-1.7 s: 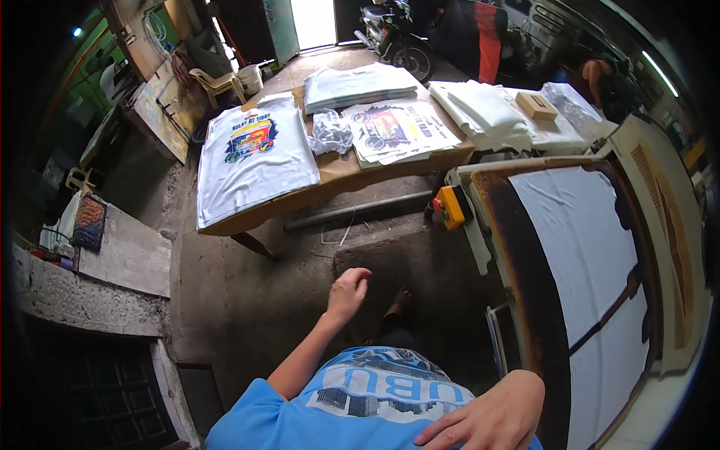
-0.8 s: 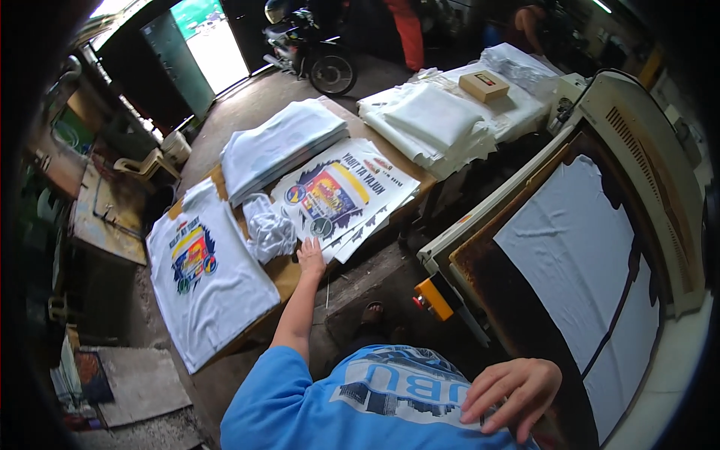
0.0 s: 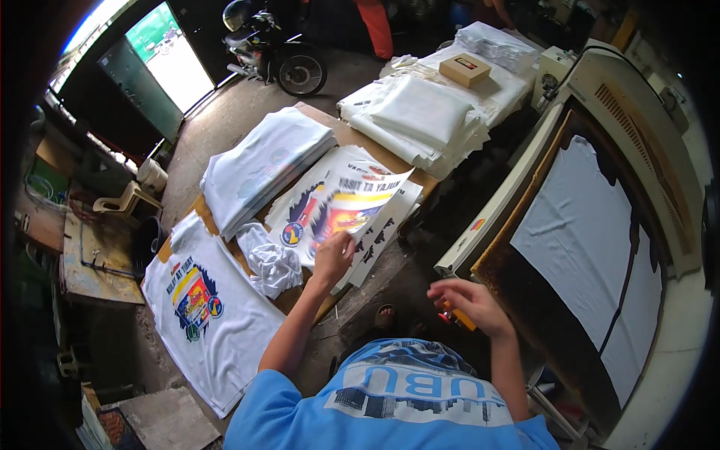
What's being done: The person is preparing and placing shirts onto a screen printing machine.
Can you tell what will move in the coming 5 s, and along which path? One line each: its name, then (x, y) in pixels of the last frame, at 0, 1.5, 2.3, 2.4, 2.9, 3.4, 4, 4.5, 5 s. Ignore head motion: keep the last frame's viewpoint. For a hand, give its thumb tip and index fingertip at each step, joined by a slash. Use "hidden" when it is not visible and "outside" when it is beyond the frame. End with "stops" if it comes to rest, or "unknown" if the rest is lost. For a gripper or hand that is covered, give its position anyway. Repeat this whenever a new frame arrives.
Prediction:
printed transfer sheet: (356, 211) (595, 221) (596, 217) stops
printed transfer sheet: (308, 205) (308, 205) (308, 205) (308, 205) (308, 205) (308, 205) (343, 213) (526, 204) (585, 409)
left hand: (352, 242)/(351, 242) (559, 213)/(558, 202) (558, 208)/(557, 201) (558, 208)/(557, 201) (559, 210)/(558, 202) (458, 212)/(458, 200) (342, 252)/(337, 256) (530, 318)/(531, 312) (602, 430)/(602, 427)
right hand: (450, 297)/(437, 291) (603, 273)/(605, 270) (606, 270)/(610, 266) (605, 271)/(610, 267) (604, 274)/(608, 271) (607, 318)/(611, 313) (558, 336)/(559, 331) (516, 364)/(491, 352) outside/(571, 447)

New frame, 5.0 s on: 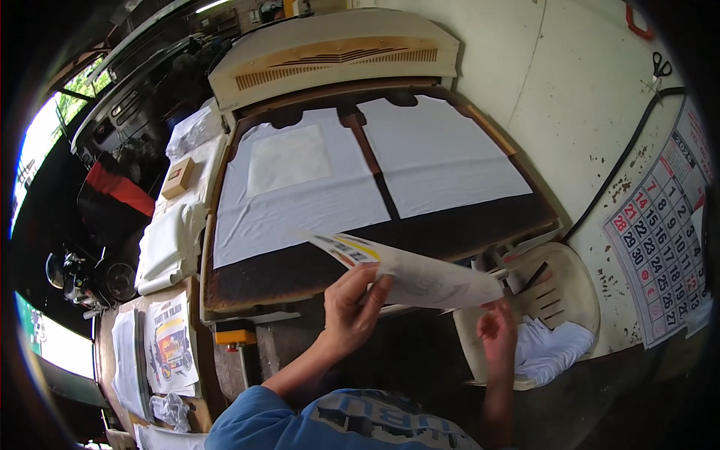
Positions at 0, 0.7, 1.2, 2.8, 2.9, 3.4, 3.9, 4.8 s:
printed transfer sheet: (407, 273) (434, 75) (435, 121) (437, 132) stops
sliding heat press tray: (371, 180) (371, 180) (371, 180) (371, 180) (371, 180) (371, 180) (371, 180) (374, 194)
left hand: (387, 281)/(386, 277) (374, 85)/(374, 86) (405, 153)/(404, 159) (411, 169)/(407, 165) (411, 168)/(406, 164) (423, 193)/(419, 185) (367, 288)/(366, 284) (362, 296)/(361, 292)
right hand: (503, 303)/(491, 296) (516, 101)/(514, 97) (482, 151)/(481, 151) (479, 155)/(478, 154) (479, 155)/(478, 155) (494, 168)/(492, 166) (493, 242)/(490, 240) (481, 263)/(480, 262)

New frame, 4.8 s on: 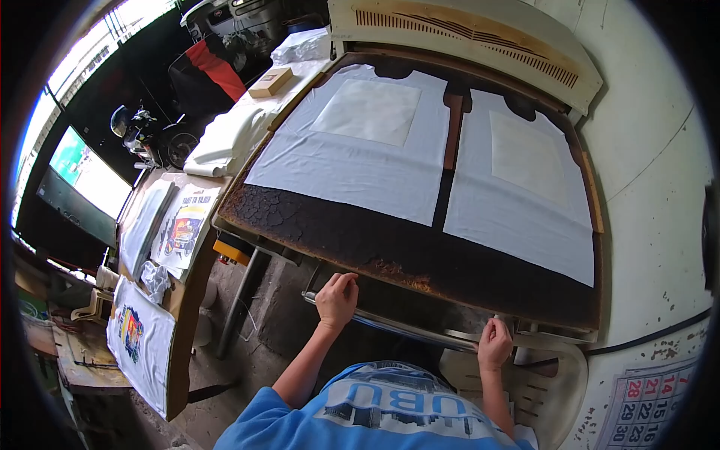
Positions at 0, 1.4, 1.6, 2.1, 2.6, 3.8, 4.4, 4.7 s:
sliding heat press tray: (441, 186) (443, 184) (443, 185) (441, 183) (447, 165) (458, 105) (456, 89) (432, 80)
left hand: (353, 283)/(355, 279) (356, 283)/(358, 280) (355, 283)/(356, 280) (355, 281)/(356, 278) (362, 262)/(363, 258) (399, 149)/(398, 150) (353, 147)/(343, 135) (339, 174)/(328, 178)
right hand: (492, 323)/(492, 322) (493, 321)/(493, 321) (493, 321)/(493, 321) (495, 318)/(494, 319) (498, 302)/(498, 304) (498, 179)/(497, 184) (456, 140)/(463, 138) (455, 118)/(462, 118)

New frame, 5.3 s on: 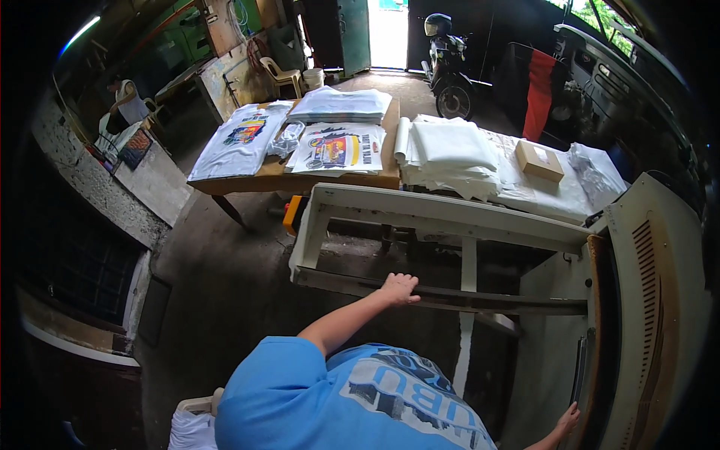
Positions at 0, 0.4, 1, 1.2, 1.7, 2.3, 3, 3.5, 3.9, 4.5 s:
sliding heat press tray: (602, 354) (609, 337) (609, 349) (607, 341) (609, 347) (608, 330) hidden hidden hidden hidden
left hand: (418, 299)/(413, 284) (414, 296)/(404, 284) (412, 297)/(405, 283) (408, 297)/(400, 284) (409, 296)/(401, 283) (409, 308)/(408, 284) (265, 382)/(267, 382) (294, 411)/(296, 411) (243, 372)/(245, 373) (232, 319)/(235, 320)
right hand: (575, 402)/(573, 412) (594, 389)/(595, 398) (598, 401)/(604, 413) (595, 390)/(596, 403) (597, 392)/(599, 404) (587, 357)/(581, 369) (366, 269)/(378, 264) (371, 245)/(389, 254) (330, 202)/(335, 216) (317, 208)/(327, 220)

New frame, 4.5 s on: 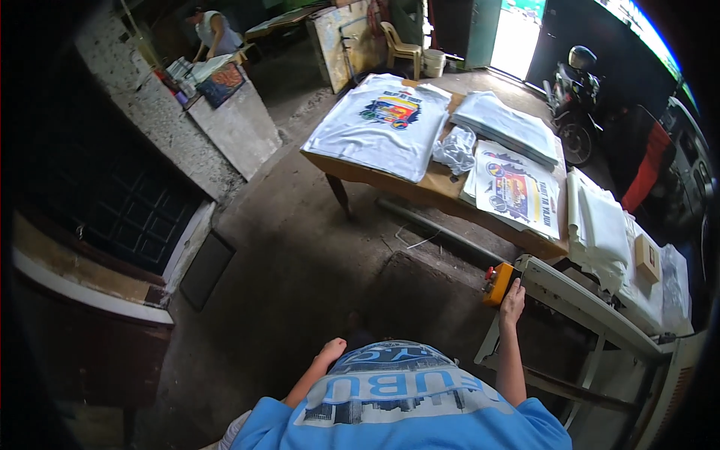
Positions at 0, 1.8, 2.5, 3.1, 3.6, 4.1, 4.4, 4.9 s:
left hand: (345, 344)/(345, 344) (361, 239)/(363, 241) (316, 247)/(323, 251) (240, 175)/(244, 175) (259, 172)/(262, 173) (266, 154)/(267, 157) (283, 131)/(283, 133) (352, 93)/(353, 96)
right hand: (519, 279)/(514, 287) (308, 353)/(306, 355) (255, 332)/(251, 334) (301, 250)/(306, 254) (365, 191)/(375, 194) (385, 133)/(395, 134) (385, 138)/(393, 139) (395, 143)/(394, 148)

